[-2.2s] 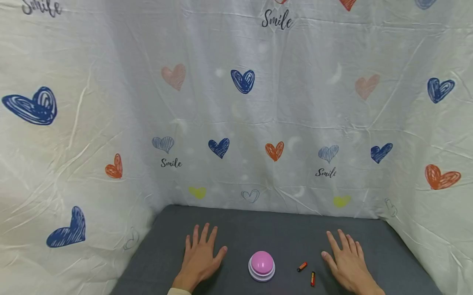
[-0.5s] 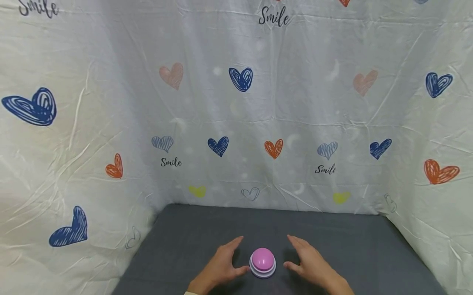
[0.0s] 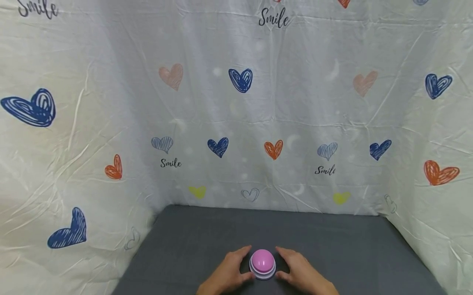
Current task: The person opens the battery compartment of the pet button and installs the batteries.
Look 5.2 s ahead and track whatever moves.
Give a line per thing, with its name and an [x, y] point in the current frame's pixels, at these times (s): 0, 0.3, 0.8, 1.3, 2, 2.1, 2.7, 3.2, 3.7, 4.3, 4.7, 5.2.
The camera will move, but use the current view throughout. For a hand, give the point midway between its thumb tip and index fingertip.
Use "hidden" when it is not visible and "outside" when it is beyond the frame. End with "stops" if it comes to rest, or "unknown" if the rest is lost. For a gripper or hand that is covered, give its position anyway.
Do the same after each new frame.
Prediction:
pink and white pet button: [262, 264] [262, 264] [262, 264] [263, 264] [263, 252] [263, 250] [264, 239] [262, 241] [261, 247] [263, 255] [263, 262] [263, 269]
white battery cover: hidden hidden hidden hidden hidden hidden hidden hidden [261, 242] [263, 248] [263, 254] [264, 260]
left hand: [240, 257] [242, 260] [242, 261] [243, 259] [242, 248] [242, 245] [239, 236] [237, 235] [237, 236] [238, 244] [240, 254] [241, 262]
right hand: [261, 257] [257, 260] [255, 261] [254, 261] [255, 248] [255, 246] [258, 236] [257, 236] [257, 239] [259, 248] [260, 256] [261, 261]

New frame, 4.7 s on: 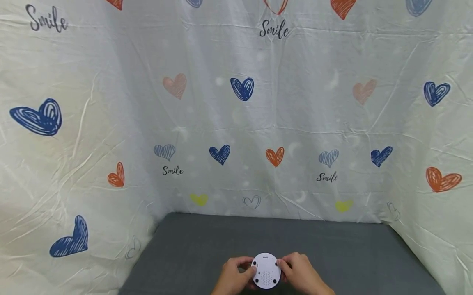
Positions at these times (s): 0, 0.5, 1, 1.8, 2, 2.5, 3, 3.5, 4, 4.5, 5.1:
pink and white pet button: [266, 270] [266, 278] stops
left hand: [243, 262] [243, 271] stops
right hand: [263, 265] [264, 269] [264, 271] [254, 262] [251, 264] stops

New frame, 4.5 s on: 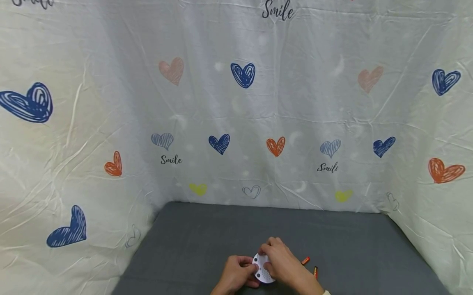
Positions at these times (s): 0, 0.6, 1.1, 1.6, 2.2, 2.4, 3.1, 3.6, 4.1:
white battery cover: [262, 258] [263, 257] [262, 257] [262, 257] [270, 252] [282, 244] [319, 243] [329, 255] [329, 265]
right hand: [248, 257] [247, 254] [245, 254] [245, 253] [254, 244] [266, 236] [298, 235] [310, 246] [310, 255]

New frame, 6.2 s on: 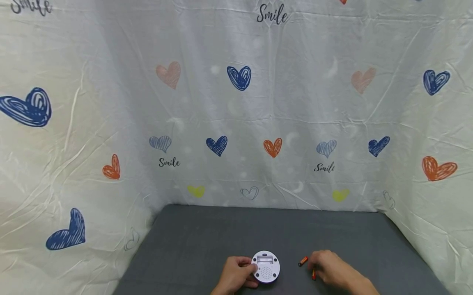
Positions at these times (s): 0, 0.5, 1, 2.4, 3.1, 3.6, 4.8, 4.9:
orange and black battery: [314, 274] [312, 273] [310, 264] [277, 252] [268, 257] stops
right hand: [296, 268] [294, 270] [293, 262] [263, 250] [254, 255] [251, 255] [259, 249] [259, 250]

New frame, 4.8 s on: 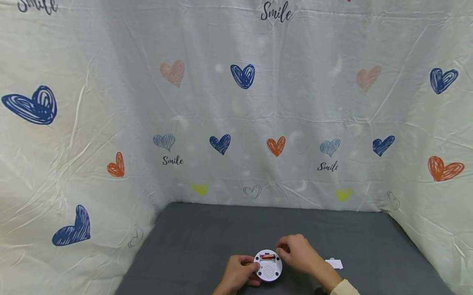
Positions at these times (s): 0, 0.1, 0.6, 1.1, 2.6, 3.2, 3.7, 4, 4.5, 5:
orange and black battery: [305, 261] [305, 261] [305, 261] [305, 261] [305, 261] [305, 261] [305, 261] [303, 261] [300, 257] [287, 249]
right hand: [262, 248] [261, 249] [259, 252] [258, 253] [274, 241] [283, 246] [288, 255] [288, 258] [284, 255] [272, 248]

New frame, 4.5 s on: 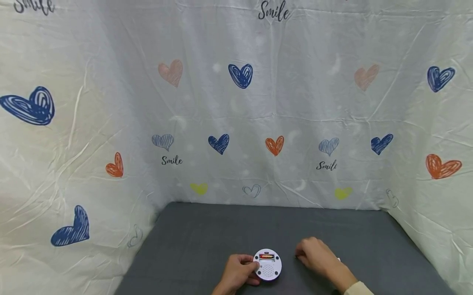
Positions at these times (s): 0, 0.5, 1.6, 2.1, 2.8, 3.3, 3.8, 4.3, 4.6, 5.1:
orange and black battery: [299, 256] [286, 248] [264, 255] [262, 259] [263, 259] [266, 259] stops
right hand: [283, 254] [271, 247] [250, 251] [248, 256] [249, 256] [255, 248] [252, 254] [252, 255] [253, 256] [263, 244]

